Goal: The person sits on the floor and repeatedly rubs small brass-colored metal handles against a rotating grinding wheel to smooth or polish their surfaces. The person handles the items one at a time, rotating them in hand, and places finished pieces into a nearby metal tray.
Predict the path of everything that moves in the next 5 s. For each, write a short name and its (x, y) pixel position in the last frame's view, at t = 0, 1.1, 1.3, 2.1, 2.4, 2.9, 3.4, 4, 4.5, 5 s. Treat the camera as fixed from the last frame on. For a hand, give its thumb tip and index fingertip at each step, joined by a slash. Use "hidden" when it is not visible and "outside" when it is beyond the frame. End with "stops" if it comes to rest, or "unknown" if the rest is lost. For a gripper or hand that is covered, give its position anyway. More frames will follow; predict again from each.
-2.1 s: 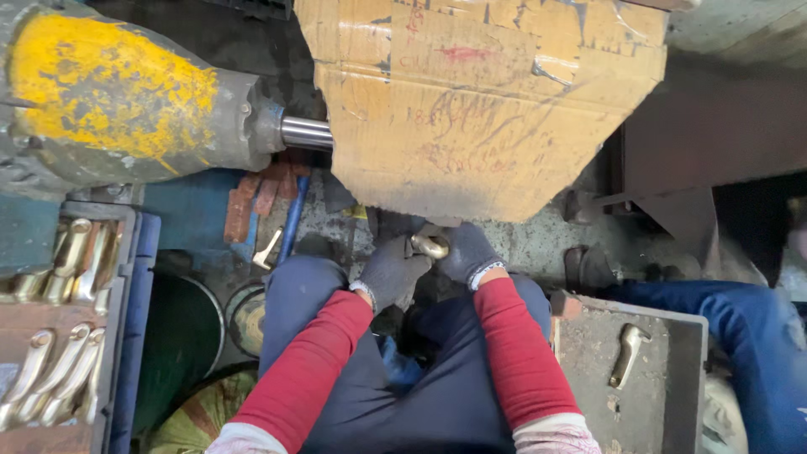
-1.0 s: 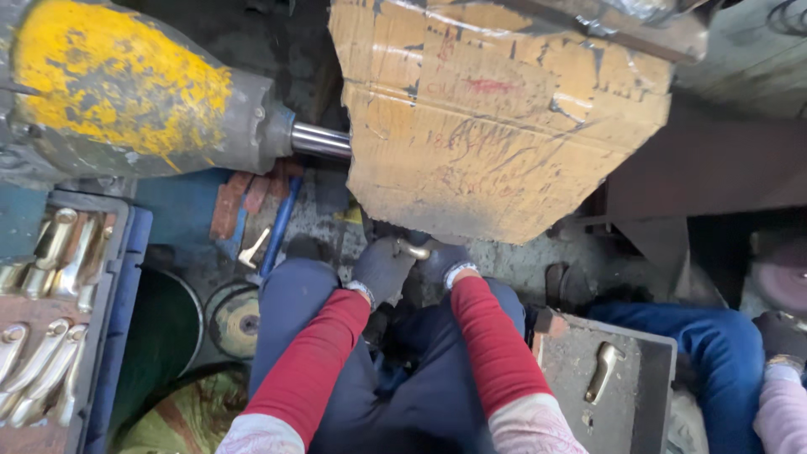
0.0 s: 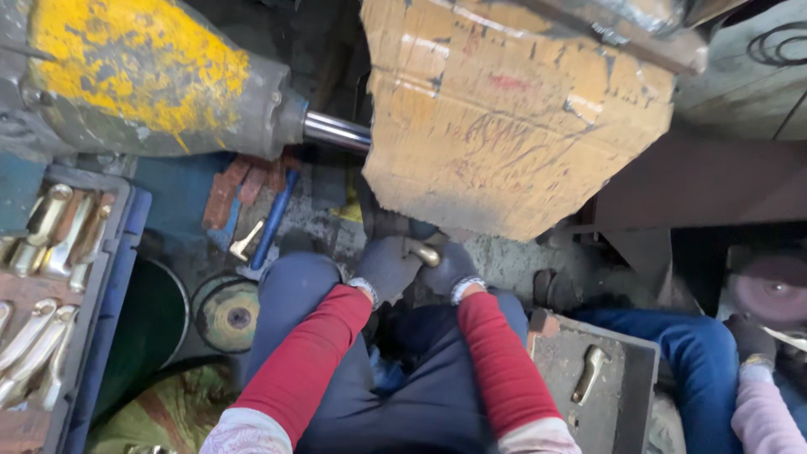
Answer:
brass lever handle: (424, 253) (431, 254) (420, 252) (424, 259) (414, 256) (427, 262) (417, 264) (420, 267) (422, 273) (411, 266)
left hand: (417, 259)/(430, 260) (419, 255)/(413, 255) (410, 252)/(402, 252) (413, 256)/(409, 256) (404, 255)/(404, 255) (411, 256)/(411, 258) (405, 258)/(403, 250) (407, 257)/(408, 258) (414, 258)/(410, 252) (407, 258)/(410, 250)
right hand: (422, 265)/(412, 248) (421, 278)/(416, 247) (416, 271)/(407, 246) (403, 283)/(396, 240) (396, 286)/(388, 255) (401, 289)/(394, 245) (396, 295)/(393, 267) (391, 289)/(389, 288) (398, 308)/(388, 303) (384, 306)/(375, 299)

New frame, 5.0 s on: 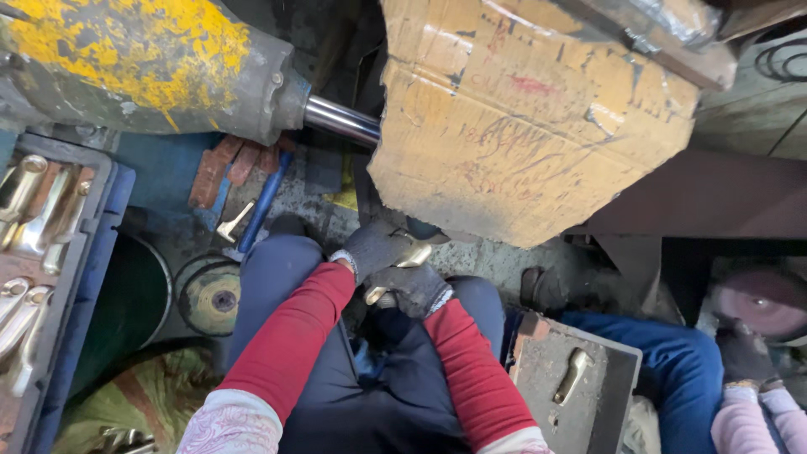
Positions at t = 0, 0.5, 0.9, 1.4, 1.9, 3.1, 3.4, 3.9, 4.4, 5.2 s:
brass lever handle: (411, 259) (420, 260) (419, 257) (408, 246) (404, 267) (420, 240) (426, 247) (421, 247) (416, 279) (422, 266)
left hand: (407, 250)/(410, 241) (408, 256)/(409, 250) (408, 242)/(408, 242) (396, 243)/(399, 238) (390, 263)/(387, 252) (430, 248)/(416, 257) (435, 264)/(433, 253) (427, 253)/(418, 248) (419, 315)/(425, 272) (428, 276)/(426, 263)
right hand: (381, 298)/(372, 290) (395, 295)/(385, 283) (399, 275)/(379, 288) (378, 282)/(372, 283) (380, 296)/(381, 287) (429, 245)/(436, 235) (425, 259)/(431, 247) (418, 267)/(424, 253) (413, 306)/(424, 283) (413, 272)/(416, 253)

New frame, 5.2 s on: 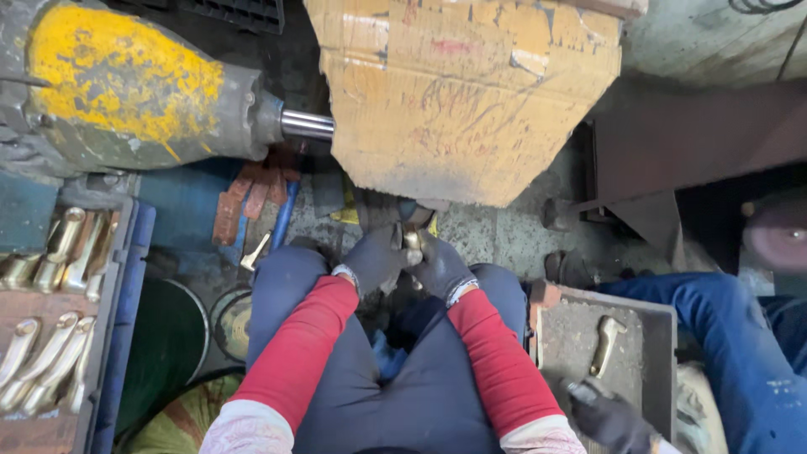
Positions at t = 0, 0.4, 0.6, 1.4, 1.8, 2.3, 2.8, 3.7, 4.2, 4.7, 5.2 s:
brass lever handle: (412, 248) (410, 247) (405, 246) (400, 248) (404, 233) (397, 231) (378, 248) (391, 266) (397, 234) (383, 240) (444, 297)
dirty grey rag: hidden hidden hidden hidden hidden hidden (347, 215) (359, 226) (365, 231) (372, 237) (379, 242)
left hand: (418, 256)/(417, 246) (416, 245)/(408, 243) (416, 236)/(411, 233) (421, 246)/(406, 236) (406, 233)/(385, 218) (404, 227)/(381, 209) (362, 220)/(346, 206) (371, 239)/(368, 231) (411, 229)/(379, 225) (405, 227)/(376, 221) (393, 253)/(391, 241)
right hand: (405, 256)/(406, 238) (406, 255)/(398, 245) (397, 256)/(391, 242) (392, 257)/(390, 239) (376, 260)/(367, 249) (364, 250)/(363, 235) (362, 267)/(361, 254) (374, 281)/(373, 270) (371, 257)/(374, 252) (374, 263)/(376, 249) (422, 315)/(427, 291)

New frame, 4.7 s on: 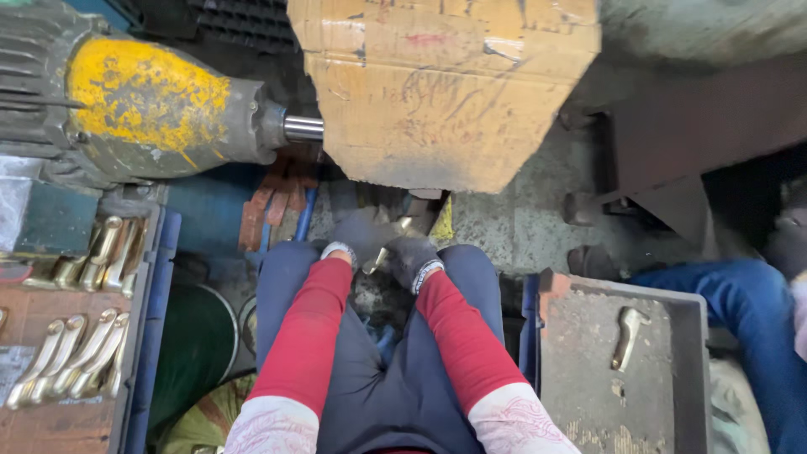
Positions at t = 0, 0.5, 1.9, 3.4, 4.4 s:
brass lever handle: (391, 242) (430, 286) (439, 329) (396, 243) (406, 255)
left hand: (406, 225)/(381, 222) (386, 246)/(387, 236) (388, 251)/(389, 239) (401, 237)/(384, 227) (392, 247)/(390, 232)
right hand: (383, 264)/(386, 251) (410, 301)/(414, 278) (400, 333)/(412, 312) (397, 268)/(388, 255) (393, 270)/(383, 256)

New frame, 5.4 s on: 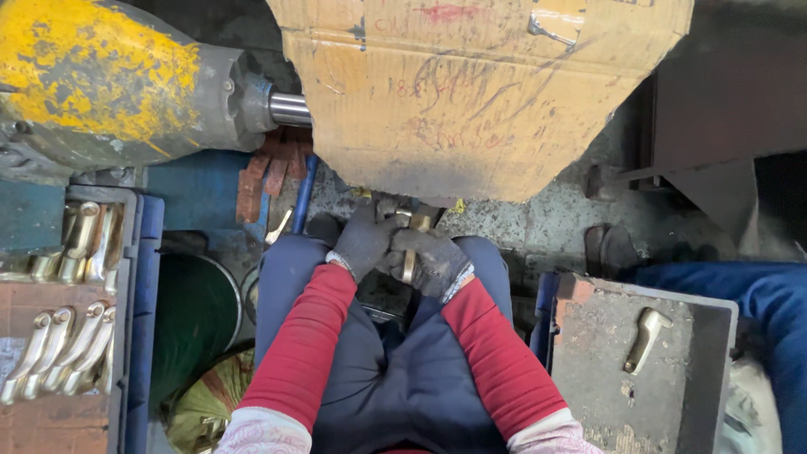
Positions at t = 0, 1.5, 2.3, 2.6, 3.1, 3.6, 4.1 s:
brass lever handle: (414, 243) (549, 336) (602, 335) stops
dirty grey rag: (390, 212) (377, 261) (387, 246) (393, 235) (397, 232) (394, 229) (391, 227)
left hand: (402, 220)/(395, 206) (390, 277)/(394, 263) (397, 259)/(395, 244) (403, 247)/(405, 237) (406, 243)/(408, 230) (398, 240)/(405, 231) (397, 237)/(402, 229)
right hand: (400, 238)/(398, 232) (527, 362)/(531, 321) (531, 300)/(580, 254) (447, 194)/(451, 187) (410, 246)/(436, 191) (441, 188)/(441, 180) (425, 181)/(428, 173)

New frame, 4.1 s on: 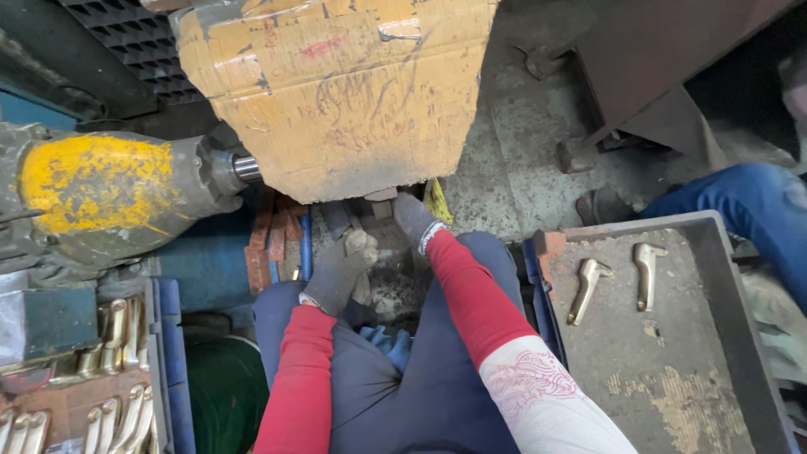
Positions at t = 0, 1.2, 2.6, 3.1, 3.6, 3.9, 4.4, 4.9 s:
reddish polishing compound block: (550, 242) (550, 242) (550, 242) (550, 242) (550, 242) (550, 242) (468, 222) (373, 234)
dirty grey rag: (361, 248) (348, 241) (343, 244) (348, 247) (346, 250) (341, 245) (356, 253) (353, 249)
left hand: (368, 255)/(371, 247) (359, 244)/(358, 235) (353, 246)/(352, 236) (358, 249)/(358, 243) (353, 259)/(354, 249) (349, 245)/(353, 242) (367, 260)/(369, 254) (363, 251)/(366, 251)
right hand: (401, 210)/(403, 203) (374, 249)/(368, 225) (390, 203)/(392, 190) (442, 222)/(407, 205) (529, 271)/(489, 279) (558, 237)/(595, 219) (464, 240)/(477, 199) (369, 242)/(363, 232)

